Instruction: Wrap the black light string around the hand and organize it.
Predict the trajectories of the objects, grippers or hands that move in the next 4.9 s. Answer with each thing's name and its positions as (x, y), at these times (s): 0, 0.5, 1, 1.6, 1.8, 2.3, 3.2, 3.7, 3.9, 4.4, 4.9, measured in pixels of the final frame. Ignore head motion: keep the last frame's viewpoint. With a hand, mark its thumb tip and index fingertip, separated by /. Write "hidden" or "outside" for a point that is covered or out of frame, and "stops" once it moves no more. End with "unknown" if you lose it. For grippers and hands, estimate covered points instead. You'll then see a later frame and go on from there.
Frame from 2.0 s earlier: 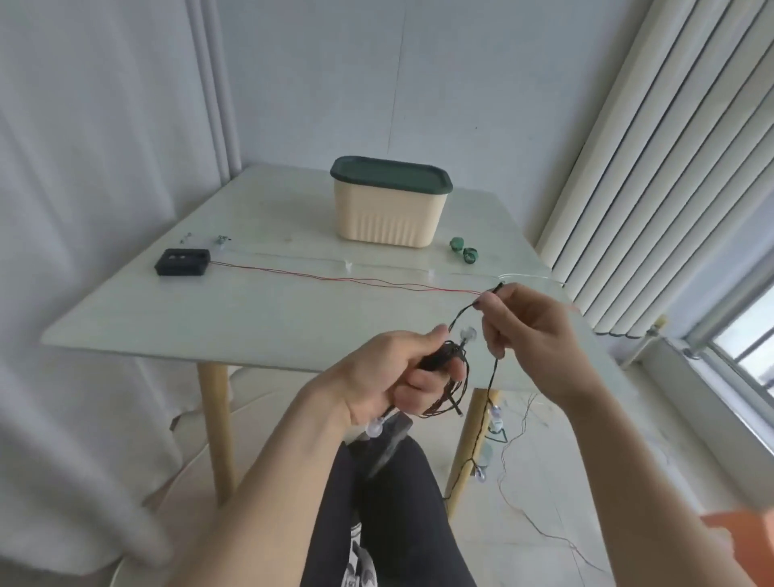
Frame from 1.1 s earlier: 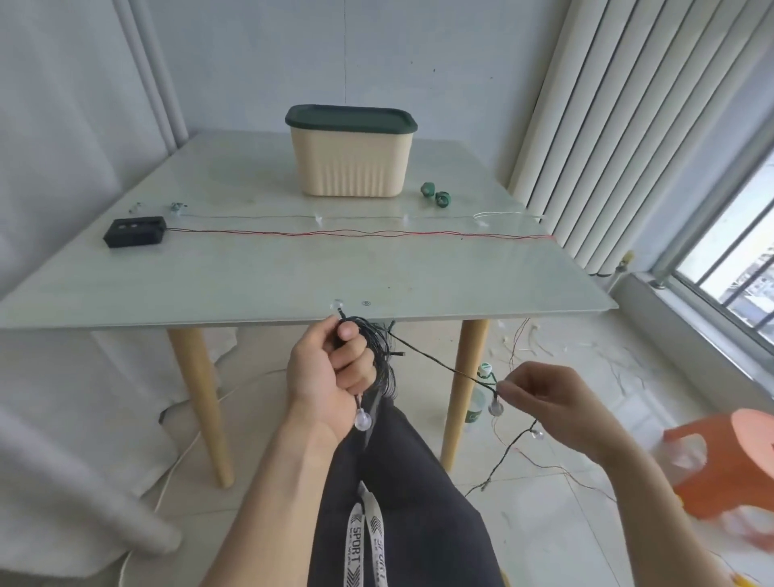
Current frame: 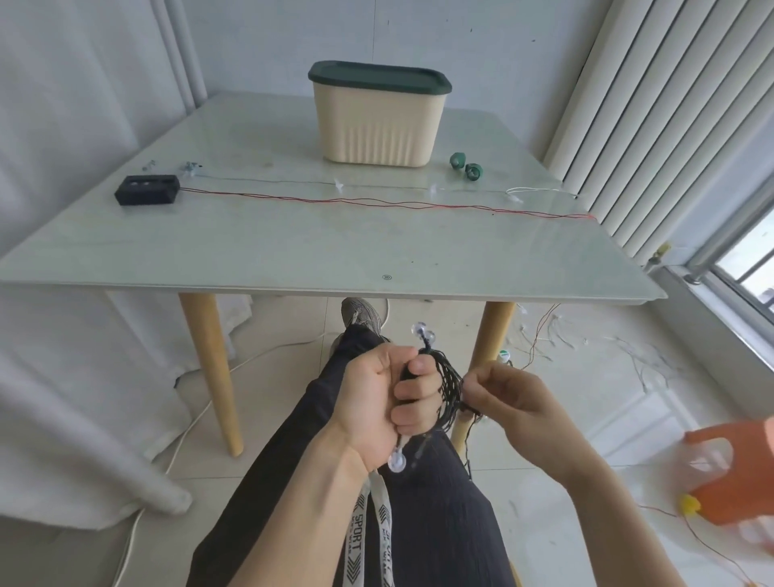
black light string with clear bulbs: (443, 387) (429, 379) (403, 360) (447, 408) (462, 415) (469, 415) (437, 370) (408, 364) (401, 364) (409, 381) (458, 433)
left hand: (418, 352)/(416, 371) (407, 348)/(408, 360) (380, 329)/(393, 340) (454, 366)/(473, 389) (465, 374)/(473, 414) (455, 365)/(453, 398) (400, 326)/(402, 362) (367, 323)/(375, 354) (359, 324)/(370, 352) (393, 334)/(406, 367) (461, 383)/(462, 417)
right hand: (463, 384)/(462, 398) (473, 396)/(505, 423) (513, 419)/(516, 430) (469, 422)/(488, 412) (473, 402)/(493, 409) (466, 399)/(481, 397) (470, 369)/(476, 395) (488, 435)/(499, 455) (518, 419)/(522, 436) (469, 442)/(463, 444) (457, 395)/(458, 390)

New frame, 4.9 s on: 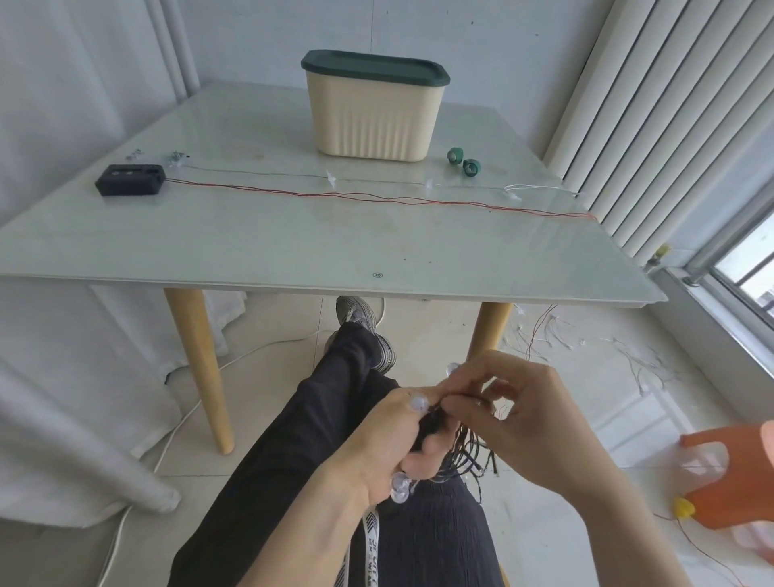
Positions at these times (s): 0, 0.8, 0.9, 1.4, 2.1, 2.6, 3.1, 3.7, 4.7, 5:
black light string with clear bulbs: (447, 441) (440, 400) (444, 404) (428, 397) (371, 367) (410, 412) (408, 405) (402, 402) (352, 364) (345, 364)
left hand: (452, 387)/(452, 423) (414, 372)/(430, 376) (435, 371)/(434, 385) (414, 357)/(423, 377) (358, 332)/(369, 342) (425, 381)/(449, 402) (400, 361)/(400, 396) (401, 363)/(405, 392) (310, 331)/(316, 343) (299, 332)/(308, 338)
right hand: (447, 400)/(448, 396) (448, 376)/(464, 396) (451, 374)/(467, 395) (475, 391)/(496, 418) (491, 401)/(502, 422) (431, 393)/(440, 404) (424, 374)/(428, 390) (439, 361)/(446, 380) (472, 436)/(477, 429) (487, 431)/(490, 444)

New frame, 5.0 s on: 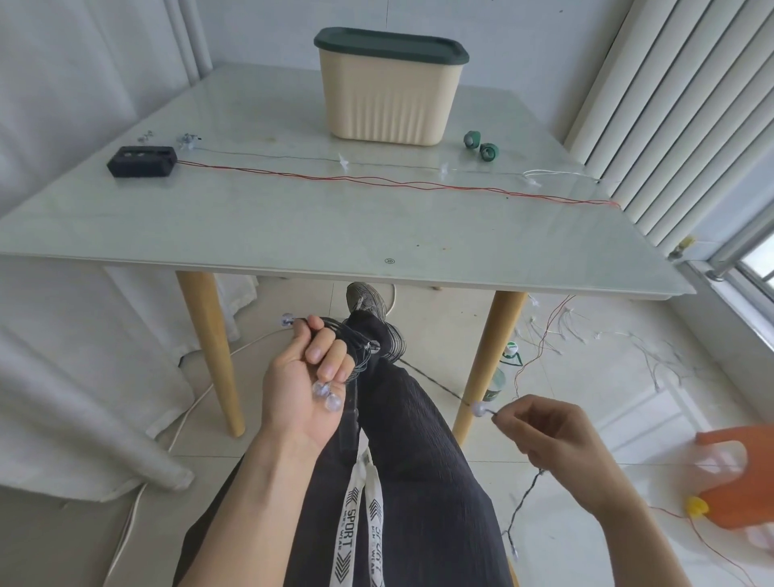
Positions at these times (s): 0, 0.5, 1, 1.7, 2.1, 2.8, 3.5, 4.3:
black light string with clear bulbs: (356, 351) (406, 406) (427, 400) (372, 351) (372, 355) (359, 377) (396, 397) (379, 380)
left hand: (309, 317)/(319, 324) (425, 367)/(440, 383) (418, 367)/(418, 399) (341, 322)/(351, 334) (344, 323)/(357, 346) (368, 339)/(383, 347) (394, 358)/(392, 390) (384, 348)/(397, 352)
right hand: (499, 423)/(502, 436) (447, 423)/(450, 431) (446, 368)/(453, 395) (437, 437)/(439, 403) (411, 415)/(422, 428) (421, 476)/(431, 503) (433, 369)/(436, 379) (409, 385)/(430, 422)

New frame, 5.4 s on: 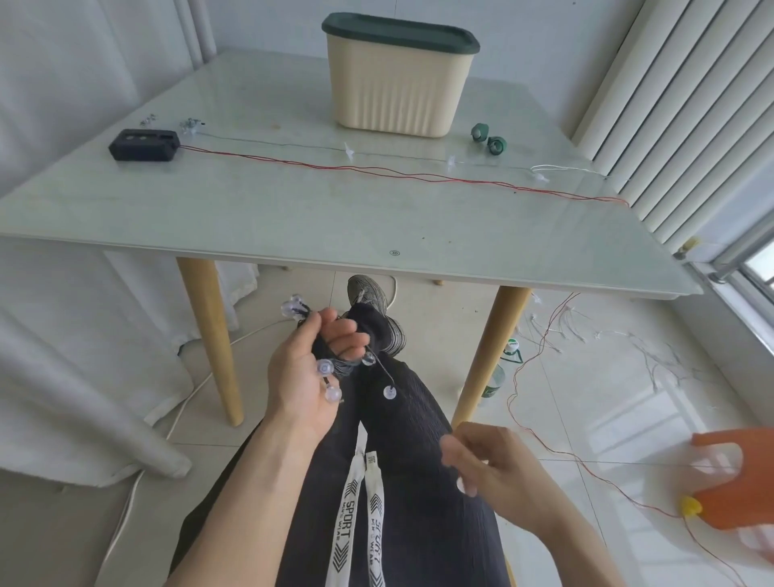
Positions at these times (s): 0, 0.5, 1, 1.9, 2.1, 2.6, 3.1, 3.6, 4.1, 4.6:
black light string with clear bulbs: (331, 351) (426, 413) (425, 399) (416, 392) (410, 380) (355, 355) (434, 406) (436, 413) (435, 412) (437, 404)
left hand: (317, 314)/(337, 314) (444, 389)/(458, 407) (429, 376)/(437, 400) (427, 368)/(469, 376) (406, 350)/(425, 372) (333, 306)/(386, 321) (427, 351)/(470, 384) (478, 394)/(478, 407) (451, 417)/(476, 422) (444, 376)/(444, 410)
right hand: (442, 438)/(453, 474) (439, 410)/(454, 447) (458, 366)/(465, 399) (443, 393)/(438, 388) (456, 402)/(464, 428) (492, 418)/(502, 448) (455, 453)/(466, 474) (477, 441)/(485, 457) (472, 429)/(480, 447) (471, 388)/(482, 394)

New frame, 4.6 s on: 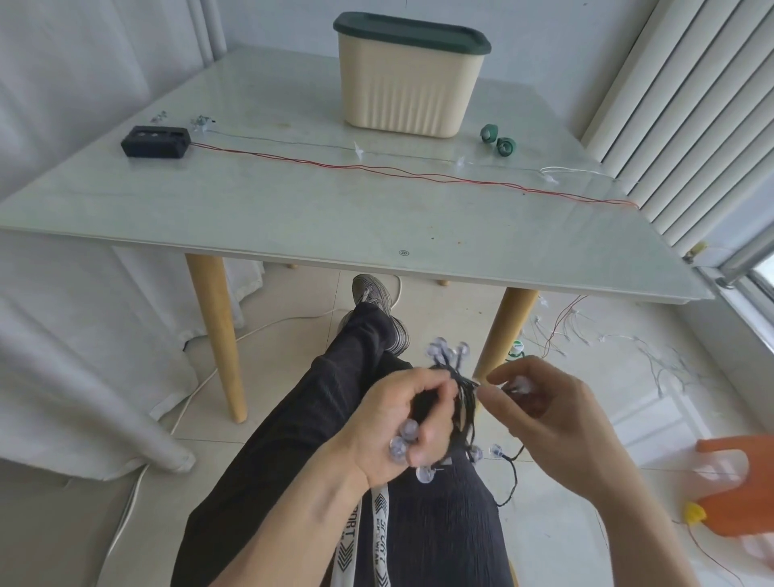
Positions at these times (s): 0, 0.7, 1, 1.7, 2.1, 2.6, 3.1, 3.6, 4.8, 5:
black light string with clear bulbs: (445, 404) (407, 385) (428, 425) (424, 408) (372, 361) (392, 373) (422, 422) (404, 399) (370, 357) (364, 350)
left hand: (452, 377)/(453, 411) (426, 399)/(446, 373) (460, 408)/(458, 448) (431, 389)/(438, 421) (362, 323)/(388, 323) (412, 369)/(425, 352) (444, 407)/(424, 454) (405, 391)/(429, 397) (352, 322)/(370, 328) (341, 325)/(363, 313)
right hand: (480, 389)/(490, 395) (431, 453)/(434, 481) (446, 428)/(462, 460) (468, 379)/(468, 411) (452, 410)/(457, 433) (439, 446)/(440, 468) (443, 424)/(456, 428) (461, 388)/(468, 414) (435, 399)/(436, 406) (462, 402)/(455, 404)

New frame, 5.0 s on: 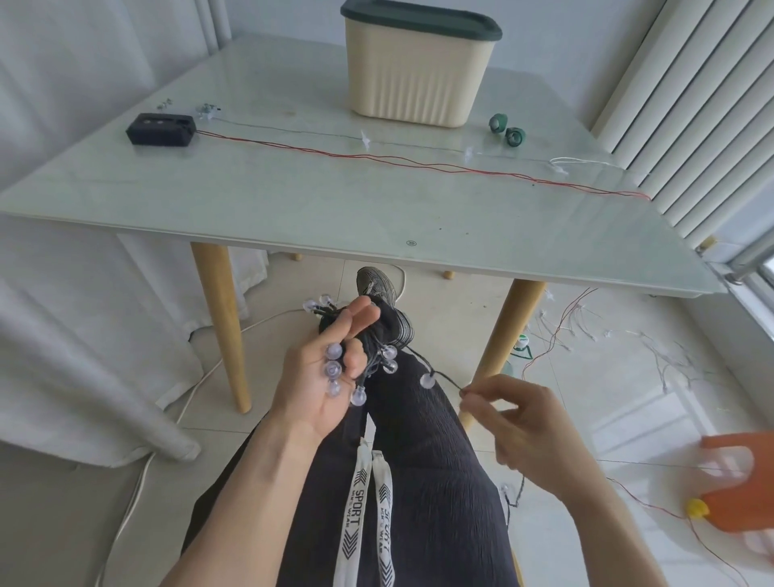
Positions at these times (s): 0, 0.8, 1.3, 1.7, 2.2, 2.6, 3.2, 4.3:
black light string with clear bulbs: (370, 341) (413, 403) (392, 382) (385, 369) (378, 351) (397, 370) (399, 375) (418, 395)
left hand: (348, 316)/(370, 304) (432, 384)/(452, 420) (407, 363)/(413, 389) (379, 323)/(412, 338) (368, 317)/(389, 321) (408, 336)/(428, 345) (425, 373)/(435, 363) (452, 386)/(428, 434)
right hand: (468, 394)/(462, 396) (427, 390)/(461, 384) (441, 401)/(450, 418) (449, 400)/(450, 427) (502, 362)/(494, 366) (431, 414)/(424, 422) (443, 396)/(452, 405) (443, 385)/(454, 390)

